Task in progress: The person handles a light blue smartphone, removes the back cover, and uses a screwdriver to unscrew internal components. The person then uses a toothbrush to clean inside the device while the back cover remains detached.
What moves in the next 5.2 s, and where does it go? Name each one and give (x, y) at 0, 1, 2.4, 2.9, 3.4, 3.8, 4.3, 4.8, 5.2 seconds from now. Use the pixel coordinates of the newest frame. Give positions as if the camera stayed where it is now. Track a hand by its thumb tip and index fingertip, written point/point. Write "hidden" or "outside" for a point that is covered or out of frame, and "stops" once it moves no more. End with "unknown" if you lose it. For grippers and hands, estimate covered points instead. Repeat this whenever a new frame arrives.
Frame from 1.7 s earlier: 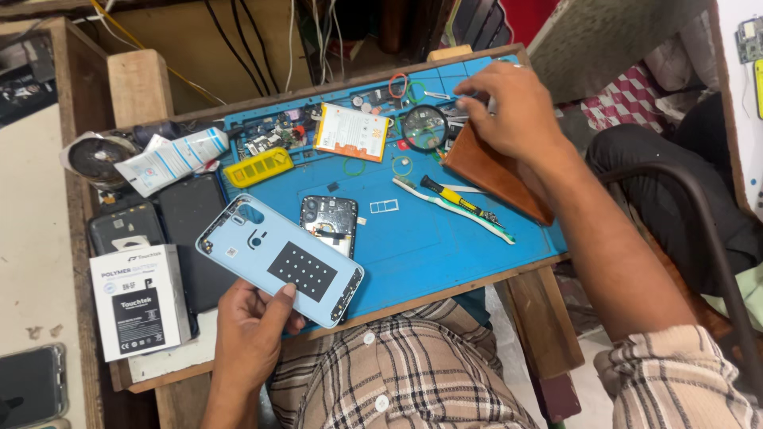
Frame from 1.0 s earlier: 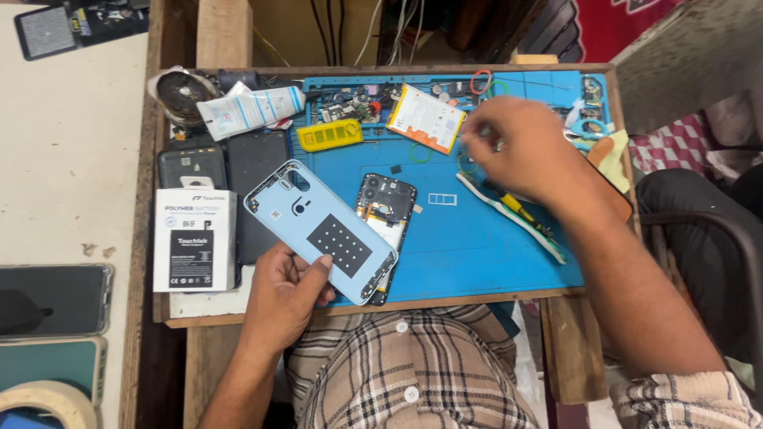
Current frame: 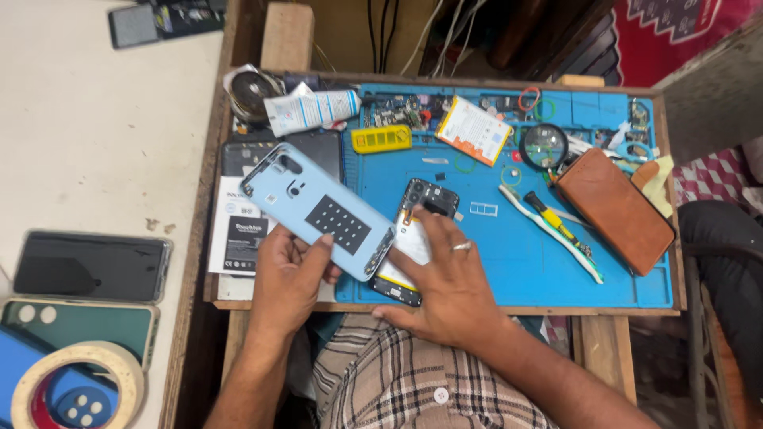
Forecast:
light blue phone back cover: (317, 212) (349, 227) (352, 278) (338, 276) (362, 276) (405, 290) (420, 287) stops
black smartphone body: (416, 241) (423, 242) (424, 242) (426, 241) (470, 223) (471, 221) (486, 222) (438, 255) (436, 262)
left hand: (330, 236)/(333, 232) (357, 244)/(360, 243) (274, 241)/(292, 214) (268, 251)/(280, 219) (299, 257)/(305, 219) (355, 270)/(357, 234) (377, 267)/(375, 234) stops
right hand: (378, 314)/(389, 252) (384, 308)/(409, 203) (436, 266)/(441, 230) (406, 297)/(436, 201) (465, 271)/(502, 215) (462, 274)/(503, 206) (509, 235)/(512, 210) (457, 266)/(458, 241) (451, 276)/(454, 252)

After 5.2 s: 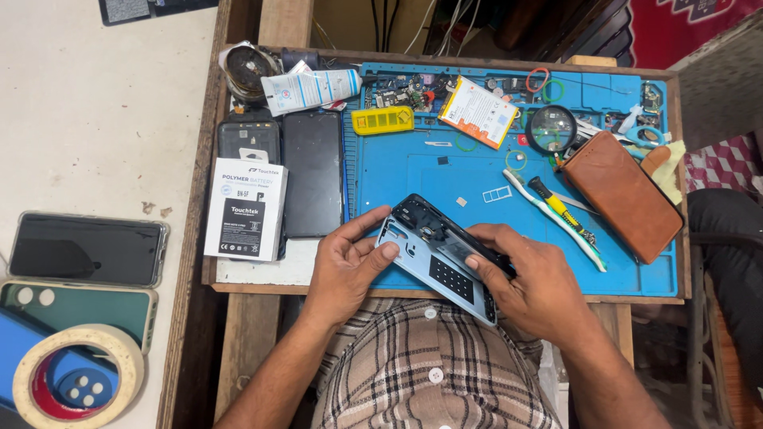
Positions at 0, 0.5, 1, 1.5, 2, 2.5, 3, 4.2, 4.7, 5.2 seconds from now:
light blue phone back cover: (438, 269) (440, 268) (442, 268) (440, 269) (440, 269) (432, 274) (438, 279) (466, 267) (474, 278) (466, 270)
black smartphone body: (453, 243) (456, 245) (458, 244) (450, 255) (446, 259) (438, 267) (438, 278) (466, 277) (474, 283) (466, 275)
left hand: (395, 247)/(389, 211) (399, 255)/(389, 209) (402, 255)/(389, 209) (400, 255)/(391, 211) (400, 257)/(394, 213) (381, 240)/(394, 221) (388, 249)/(388, 231) (424, 280)/(427, 264) (433, 290)/(441, 271) (425, 280)/(437, 265)
right hand: (469, 258)/(472, 233) (473, 263)/(476, 237) (473, 263)/(476, 237) (461, 279)/(461, 245) (452, 281)/(445, 246) (440, 316)/(443, 252) (442, 331)/(435, 260) (493, 299)/(534, 248) (504, 285)/(516, 271) (485, 276)/(495, 276)

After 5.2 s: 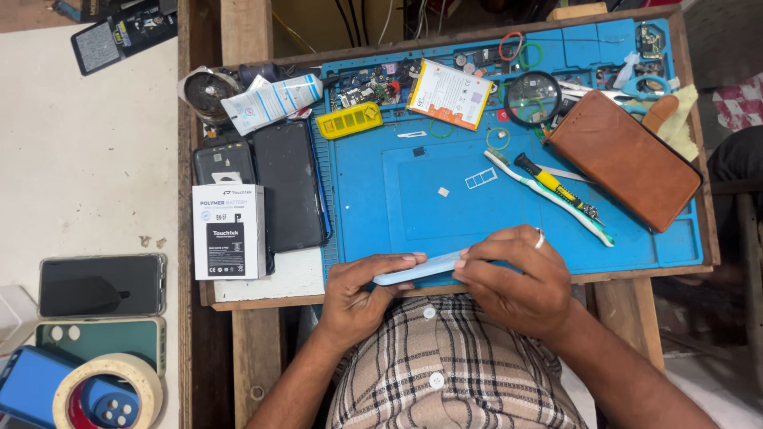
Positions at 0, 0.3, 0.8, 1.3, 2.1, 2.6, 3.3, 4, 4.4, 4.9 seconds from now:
light blue phone back cover: (439, 265) (438, 263) (439, 266) (444, 263) (446, 258) (453, 261) (456, 263) (471, 262) (477, 275) (461, 275)
black smartphone body: (439, 269) (438, 268) (439, 270) (444, 268) (445, 263) (453, 267) (456, 270) (471, 269) (478, 280) (461, 281)
left hand: (402, 277)/(413, 262) (407, 276)/(411, 258) (406, 277)/(416, 260) (406, 279)/(415, 260) (401, 271)/(413, 254) (406, 277)/(428, 255) (421, 281)/(436, 256) (439, 284)/(453, 255) (467, 303)/(465, 276) (441, 313)/(465, 294)
right hand: (457, 269)/(462, 269) (455, 269)/(454, 261) (449, 270)/(448, 267) (489, 260)/(498, 237) (508, 265)/(513, 241) (479, 266)/(474, 261) (476, 269)/(482, 262) (502, 261)/(515, 226) (500, 290)/(504, 265) (477, 318)/(484, 293)

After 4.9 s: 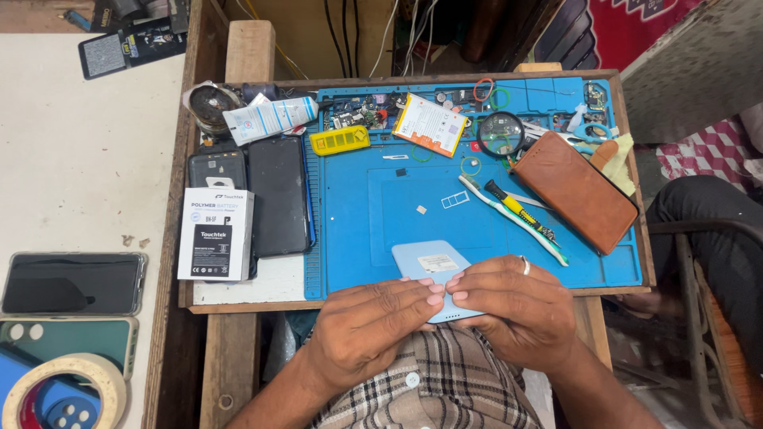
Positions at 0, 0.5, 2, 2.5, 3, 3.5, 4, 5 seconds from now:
light blue phone back cover: (439, 279) (452, 259) (406, 286) (418, 290) (445, 266) (424, 244) (422, 245) (418, 254)
black smartphone body: (439, 284) (443, 269) (395, 283) (406, 284) (427, 264) (421, 246) (422, 249) (417, 259)
left hand: (419, 314)/(442, 294) (457, 309)/(424, 233) (407, 341)/(411, 247) (414, 344)/(425, 251) (452, 295)/(440, 223) (463, 273)/(453, 216) (462, 272)/(444, 222) (466, 278)/(432, 236)
right hand: (453, 320)/(459, 296) (461, 268)/(474, 251) (386, 344)/(432, 255) (393, 341)/(439, 253) (445, 328)/(470, 248) (480, 245)/(467, 221) (471, 264)/(457, 226) (465, 272)/(450, 228)

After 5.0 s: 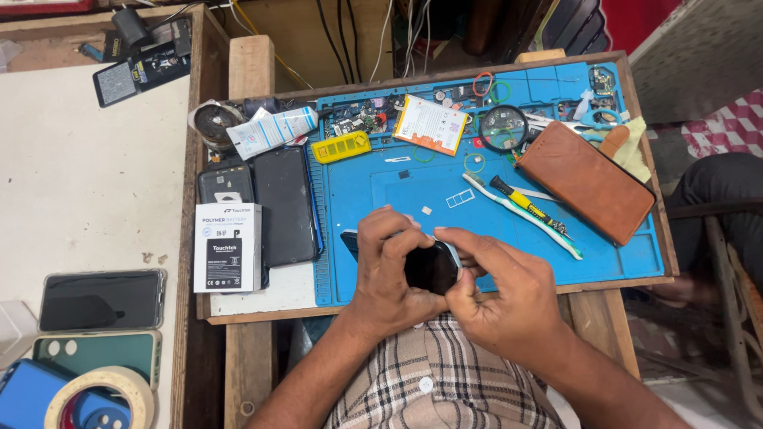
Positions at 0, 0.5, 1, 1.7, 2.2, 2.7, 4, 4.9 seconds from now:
light blue phone back cover: (415, 256) (399, 253) (397, 258) (372, 270) (374, 272) (377, 279) (394, 280) (360, 290)
black smartphone body: (415, 261) (399, 255) (395, 260) (362, 269) (364, 270) (367, 277) (384, 283) (358, 295)
left hand: (467, 278)/(427, 238) (444, 282)/(422, 226) (437, 282)/(409, 223) (395, 306)/(359, 224) (396, 309)/(364, 229) (401, 314)/(367, 233) (379, 280)/(381, 257) (328, 305)/(331, 289)
right hand: (463, 272)/(445, 229) (465, 256)/(448, 215) (465, 254)/(464, 218) (502, 253)/(496, 224) (482, 263)/(477, 236) (474, 267)/(468, 240) (399, 296)/(406, 271) (381, 330)/(390, 304)

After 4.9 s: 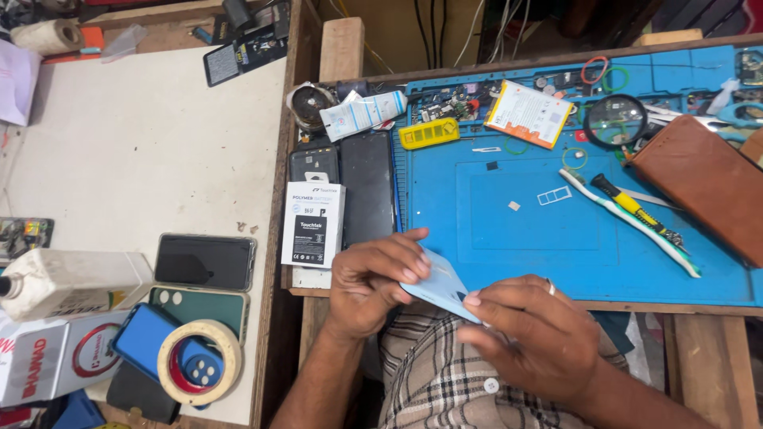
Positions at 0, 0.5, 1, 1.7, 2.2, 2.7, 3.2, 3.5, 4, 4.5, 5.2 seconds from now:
light blue phone back cover: (442, 286) (507, 252) (537, 244) (504, 251) (496, 247) (525, 249) (541, 248) (546, 246) (554, 248) (545, 254) (565, 255)
black smartphone body: (440, 291) (505, 257) (537, 249) (504, 256) (496, 252) (525, 254) (540, 254) (545, 253) (552, 254) (544, 259) (564, 260)
left hand: (410, 297)/(412, 281) (477, 248)/(478, 228) (492, 257)/(496, 241) (454, 260)/(465, 237) (452, 254)/(465, 239) (509, 256)/(514, 249) (516, 257)/(519, 245) (516, 257)/(519, 244) (517, 255)/(520, 247) (561, 268)/(580, 249) (587, 271)/(597, 253)
right hand: (460, 329)/(473, 305) (540, 271)/(552, 254) (588, 255)/(592, 236) (553, 256)/(559, 244) (544, 252)/(545, 245) (538, 252)/(539, 245) (568, 255)/(572, 247) (593, 261)/(601, 240) (606, 255)/(610, 249) (605, 260)/(609, 254) (620, 271)/(628, 254)

